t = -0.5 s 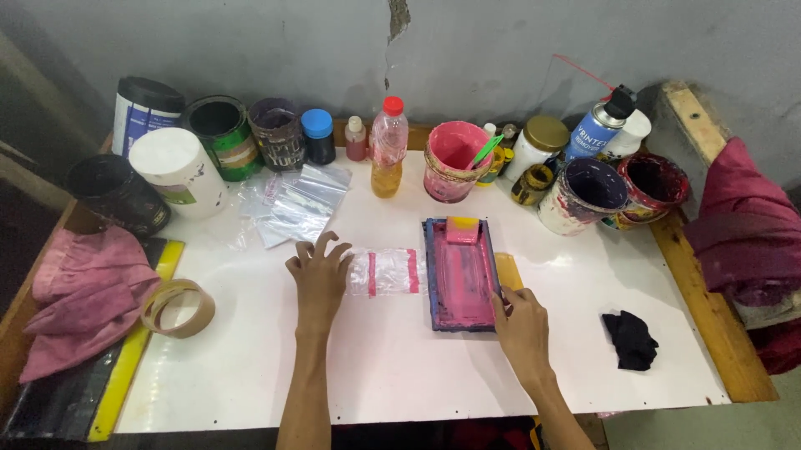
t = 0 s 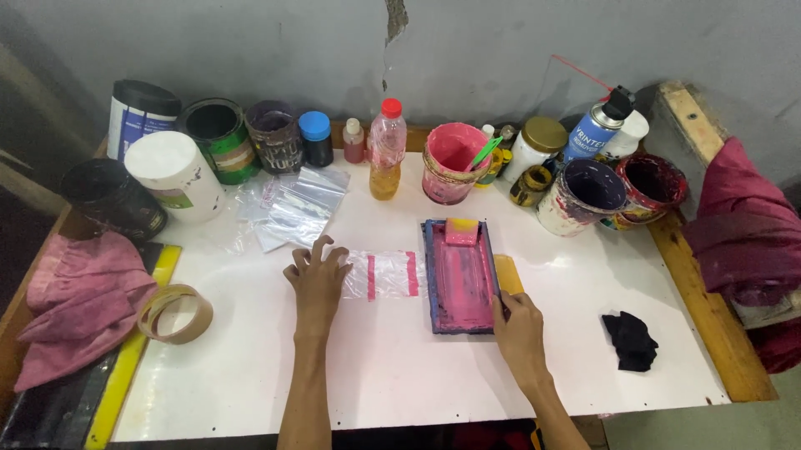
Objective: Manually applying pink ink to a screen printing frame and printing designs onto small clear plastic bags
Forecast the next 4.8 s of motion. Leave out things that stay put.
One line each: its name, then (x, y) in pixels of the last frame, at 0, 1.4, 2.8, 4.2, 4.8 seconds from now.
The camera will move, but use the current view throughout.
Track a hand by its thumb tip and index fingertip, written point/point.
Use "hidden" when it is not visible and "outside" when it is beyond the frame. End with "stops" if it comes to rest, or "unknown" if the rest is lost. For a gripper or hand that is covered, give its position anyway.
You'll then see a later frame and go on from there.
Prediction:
screen printing frame with pink ink and squeegee: (461, 278) (509, 269) (341, 286) (269, 316) (218, 302)
left hand: (347, 267)/(347, 258) (344, 265)/(344, 246) (307, 280)/(302, 267) (235, 314)/(234, 311) (168, 317)/(170, 314)
right hand: (494, 300)/(495, 291) (545, 299)/(545, 290) (375, 309)/(375, 291) (397, 317)/(396, 301) (400, 319)/(399, 305)

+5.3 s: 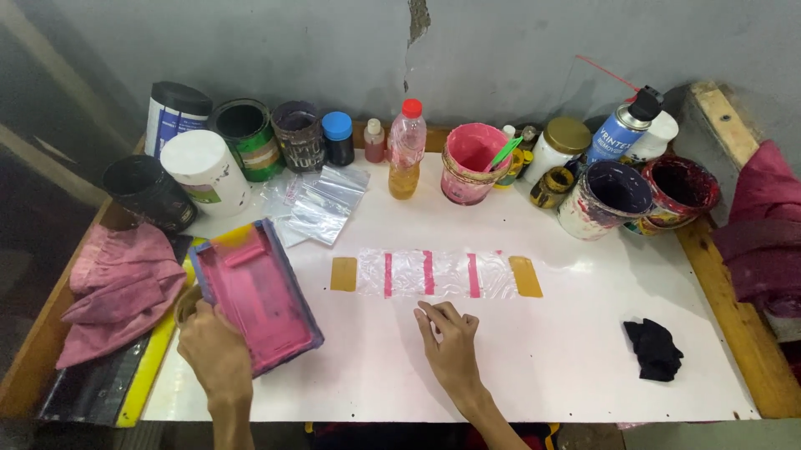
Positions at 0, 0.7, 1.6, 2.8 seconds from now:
screen printing frame with pink ink and squeegee: (257, 297) (270, 285) (271, 299) (270, 303)
left hand: (220, 311)/(214, 314) (234, 306)/(227, 292) (241, 292)/(220, 280) (359, 256)/(362, 244)
right hand: (416, 318)/(415, 305) (423, 318)/(421, 306) (430, 317)/(427, 306) (505, 264)/(506, 261)

